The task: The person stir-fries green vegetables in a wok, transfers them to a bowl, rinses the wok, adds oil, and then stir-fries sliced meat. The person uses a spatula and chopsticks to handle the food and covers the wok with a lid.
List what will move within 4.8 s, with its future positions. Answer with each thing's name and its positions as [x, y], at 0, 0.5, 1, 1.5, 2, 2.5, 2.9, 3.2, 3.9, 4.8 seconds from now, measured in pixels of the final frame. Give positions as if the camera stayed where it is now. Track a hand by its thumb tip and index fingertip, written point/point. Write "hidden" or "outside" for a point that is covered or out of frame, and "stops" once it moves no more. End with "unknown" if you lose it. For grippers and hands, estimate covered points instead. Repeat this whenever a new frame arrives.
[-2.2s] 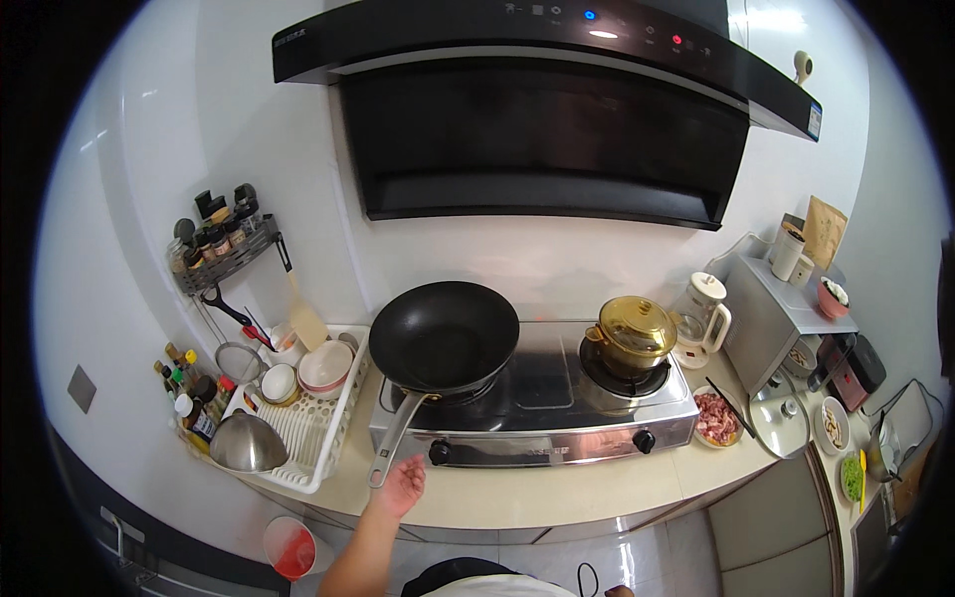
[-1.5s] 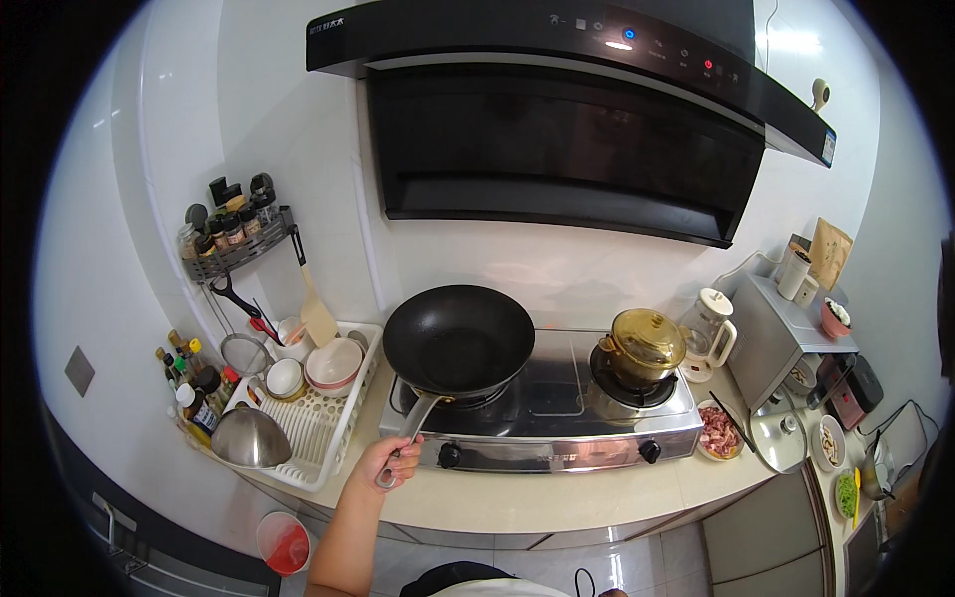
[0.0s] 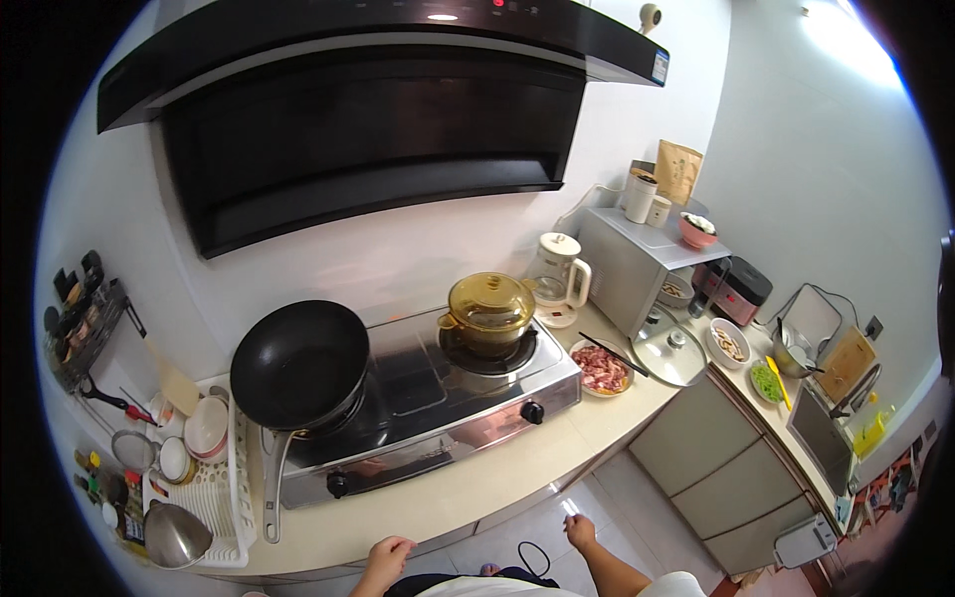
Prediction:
pair of black chopsticks: [615, 354] [615, 354] [607, 351] [641, 368] [649, 433] [668, 463] [698, 431] [659, 422] [531, 419] [498, 427]
shallow white dish: [601, 369] [601, 369] [601, 369] [601, 369] [600, 368] [598, 376] [631, 428] [553, 449] [426, 396] [429, 390]
sliced raw meat: [601, 369] [601, 369] [601, 369] [601, 369] [600, 367] [598, 375] [631, 429] [552, 449] [425, 397] [428, 392]
left hand: [409, 543]/[415, 548] [423, 541]/[422, 545] [443, 533]/[439, 536] [508, 500]/[507, 506] [590, 395]/[595, 411] [588, 397]/[585, 399] [599, 443]/[599, 444] [515, 476]/[519, 470] [422, 426]/[423, 422] [442, 497]/[453, 516]
right hand: [568, 518]/[567, 525] [637, 405]/[642, 398] [638, 376]/[639, 372] [648, 406]/[645, 406] [647, 482]/[638, 487] [660, 512]/[651, 518] [685, 487]/[675, 493] [657, 476]/[649, 480] [563, 462]/[559, 466] [538, 475]/[534, 472]

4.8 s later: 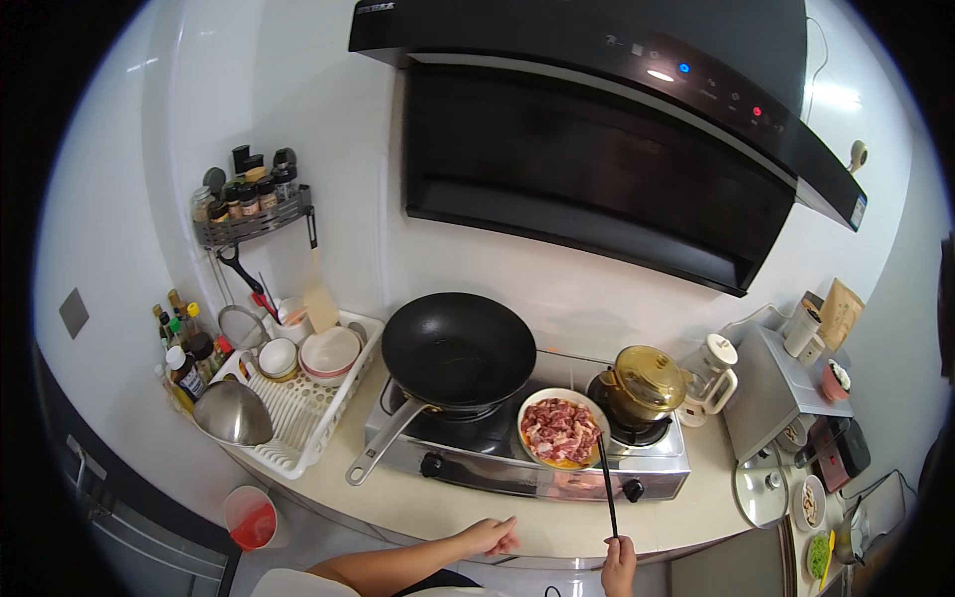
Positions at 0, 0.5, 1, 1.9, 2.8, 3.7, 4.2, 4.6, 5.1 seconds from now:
pair of black chopsticks: [607, 488] [585, 461] [613, 485] [639, 431] [537, 367] [491, 352] [514, 340] [498, 315] [477, 342]
shallow white dish: [563, 428] [563, 428] [563, 429] [545, 449] [453, 370] [449, 333] [449, 314] [458, 322] [458, 314]
sliced raw meat: [561, 430] [561, 430] [560, 430] [543, 452] [449, 375] [450, 343] [452, 383] stops
left hand: [516, 523]/[513, 543] [464, 537]/[462, 541] [550, 453]/[554, 467] [494, 454]/[499, 454] [403, 361]/[410, 371] [429, 308]/[422, 305] [422, 296]/[420, 293] [416, 298]/[412, 294] [411, 298]/[406, 293]
right hand: [610, 545]/[606, 541] [598, 518]/[599, 514] [616, 538]/[621, 534] [687, 407]/[697, 409] [535, 352]/[543, 366] [488, 349]/[494, 353] [514, 337]/[519, 341] [502, 317]/[501, 321] [483, 339]/[485, 348]

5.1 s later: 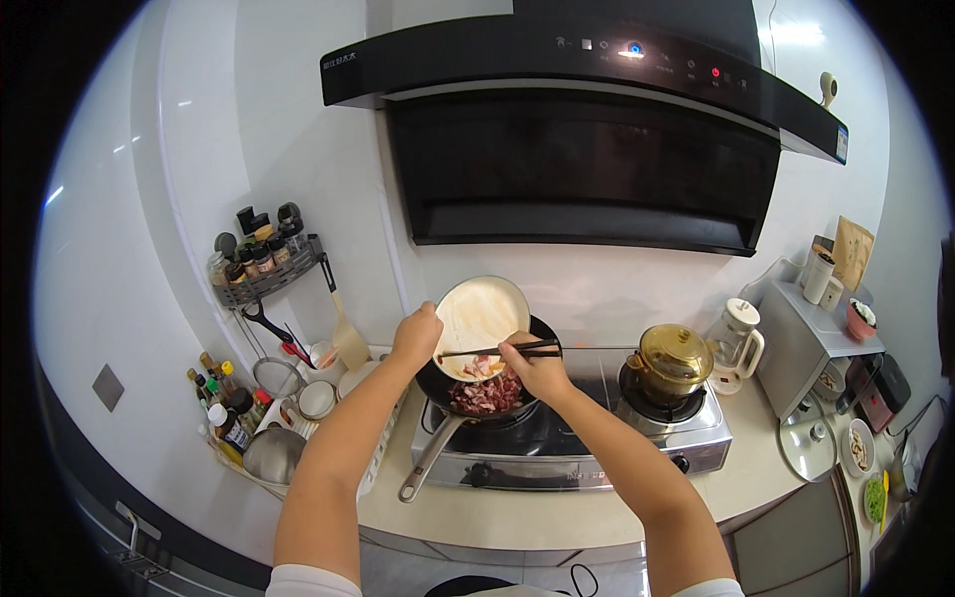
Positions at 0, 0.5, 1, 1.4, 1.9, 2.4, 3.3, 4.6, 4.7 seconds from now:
pair of black chopsticks: [501, 351] [522, 354] [515, 353] [501, 370] [512, 362] [502, 368] stops
shallow white dish: [480, 328] [476, 325] [471, 321] [466, 314] [462, 317] [459, 316] [378, 353] [347, 480] [347, 481]
left hand: [433, 321]/[428, 318] [428, 320]/[425, 318] [424, 319]/[420, 316] [421, 313]/[417, 313] [418, 316]/[415, 315] [414, 315]/[411, 314] [347, 393]/[360, 389] [329, 525]/[337, 514] [329, 526]/[337, 514]
right hand: [506, 347]/[509, 355] [522, 347]/[528, 351] [509, 345]/[511, 351] [496, 364]/[501, 367] [509, 355]/[514, 361] [503, 362]/[508, 370] [499, 363]/[508, 364] [498, 354]/[511, 357] [497, 352]/[510, 354]

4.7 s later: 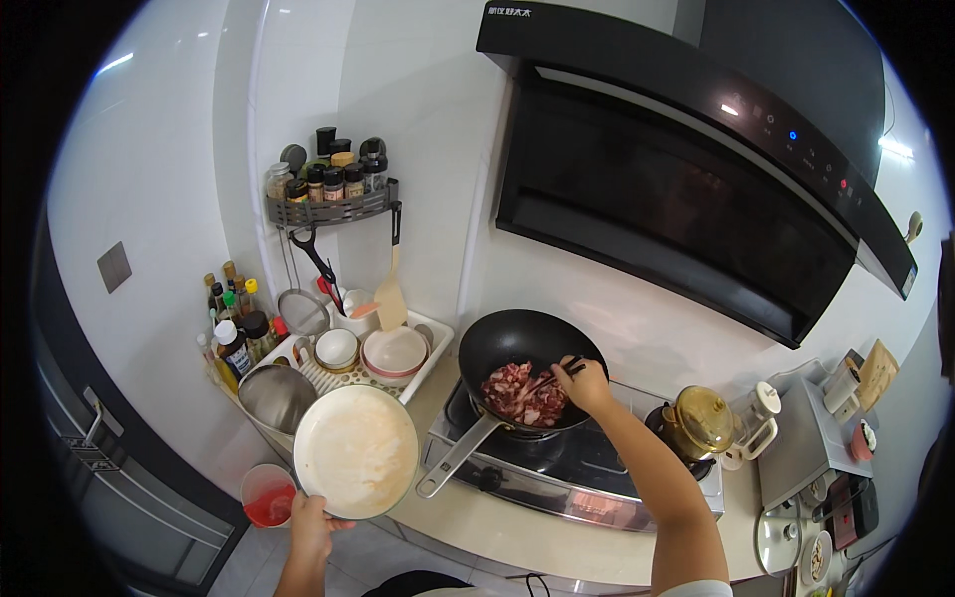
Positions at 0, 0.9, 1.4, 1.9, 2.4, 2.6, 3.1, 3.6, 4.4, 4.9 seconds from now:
pair of black chopsticks: [552, 379] [559, 356] [576, 359] [591, 357] [583, 372] [577, 354] [539, 354] [570, 368] [576, 394] [554, 374]
shallow white dish: [355, 451] [365, 457] [356, 458] [353, 456] [349, 460] [346, 460] [334, 475] [332, 472] [328, 466] [326, 466]
left hand: [322, 494]/[333, 482] [328, 498]/[340, 487] [320, 501]/[330, 488] [319, 499]/[329, 484] [315, 501]/[324, 488] [314, 503]/[322, 490] [303, 515]/[310, 503] [301, 514]/[307, 499] [300, 507]/[307, 490] [296, 504]/[301, 487]
right hand: [554, 365]/[564, 371] [562, 346]/[569, 353] [570, 347]/[578, 355] [582, 354]/[587, 362] [582, 361]/[589, 369] [568, 349]/[574, 357] [527, 350]/[535, 356] [562, 362]/[570, 369] [579, 380]/[584, 388] [549, 367]/[555, 373]

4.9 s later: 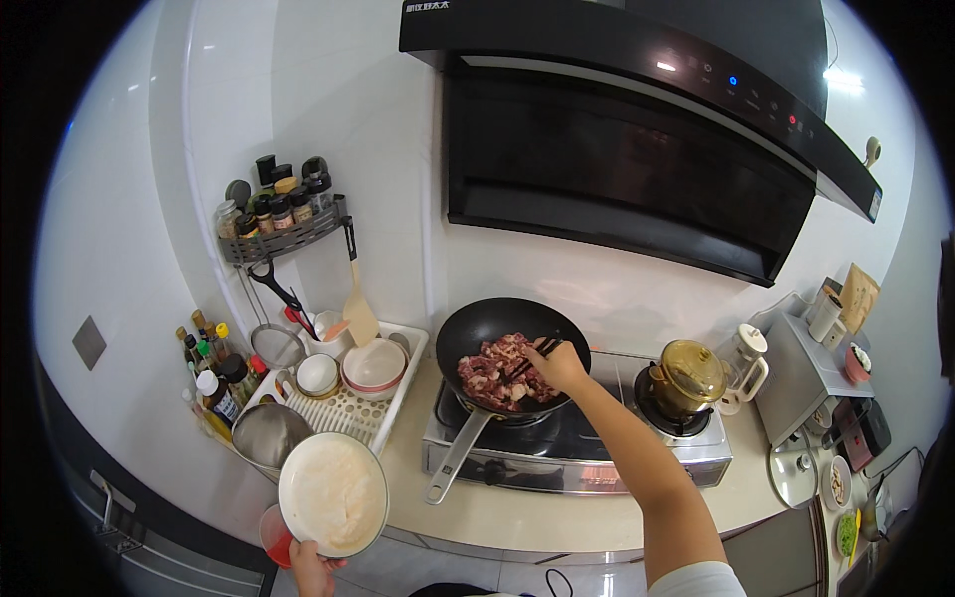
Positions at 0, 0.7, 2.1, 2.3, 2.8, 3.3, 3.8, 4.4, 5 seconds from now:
pair of black chopsticks: [534, 357] [600, 371] hidden hidden hidden hidden hidden hidden hidden
shallow white dish: [333, 494] [329, 474] outside outside hidden hidden hidden hidden hidden
left hand: [313, 538]/[314, 519] [296, 514]/[305, 506] outside outside [834, 587]/[832, 590] unknown
right hand: [528, 350]/[535, 355] [587, 365]/[590, 375] unknown

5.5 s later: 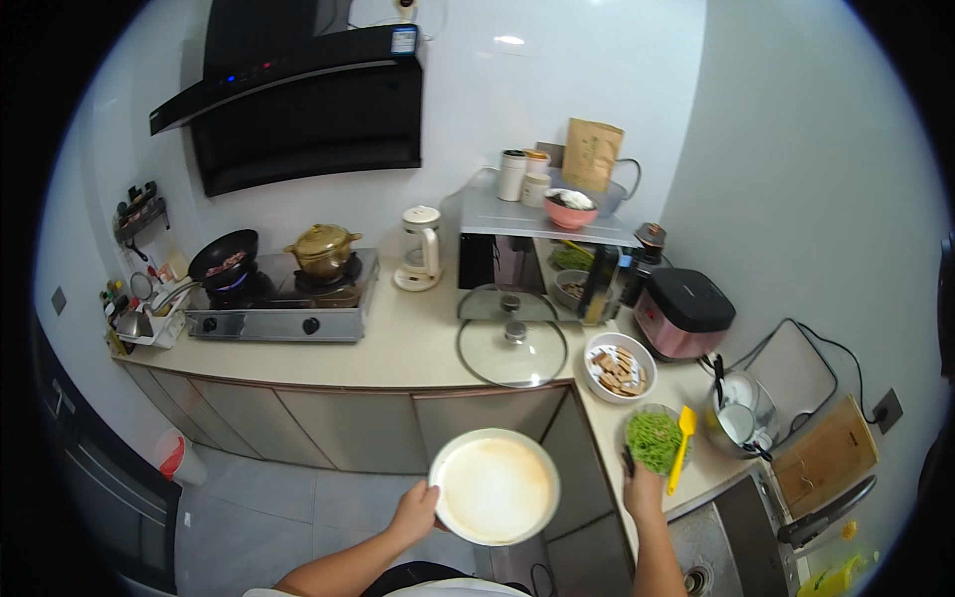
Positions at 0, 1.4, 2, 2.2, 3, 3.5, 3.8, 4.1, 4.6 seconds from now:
shallow white dish: [494, 487] [208, 307] [197, 260] [199, 255] [209, 225] [198, 232] [179, 250] [155, 273] [140, 313]
glass wok lid with black knob: [512, 345] [512, 349] [413, 348] [378, 340] [286, 284] [232, 233] [227, 241] [220, 250] [224, 258]
left hand: [437, 486]/[439, 495] [180, 325]/[189, 328] [178, 258]/[180, 267] [182, 250]/[183, 258] [203, 221]/[203, 220] [180, 238]/[180, 236] [164, 266]/[171, 266] [141, 294]/[148, 293] [124, 330]/[131, 328]
right hand: [627, 471]/[631, 469] [522, 345]/[528, 339] [423, 368]/[449, 353] [384, 351]/[408, 346] [295, 281]/[307, 273] [239, 223]/[255, 208] [228, 230]/[243, 220] [218, 242]/[231, 233] [222, 249]/[234, 240]

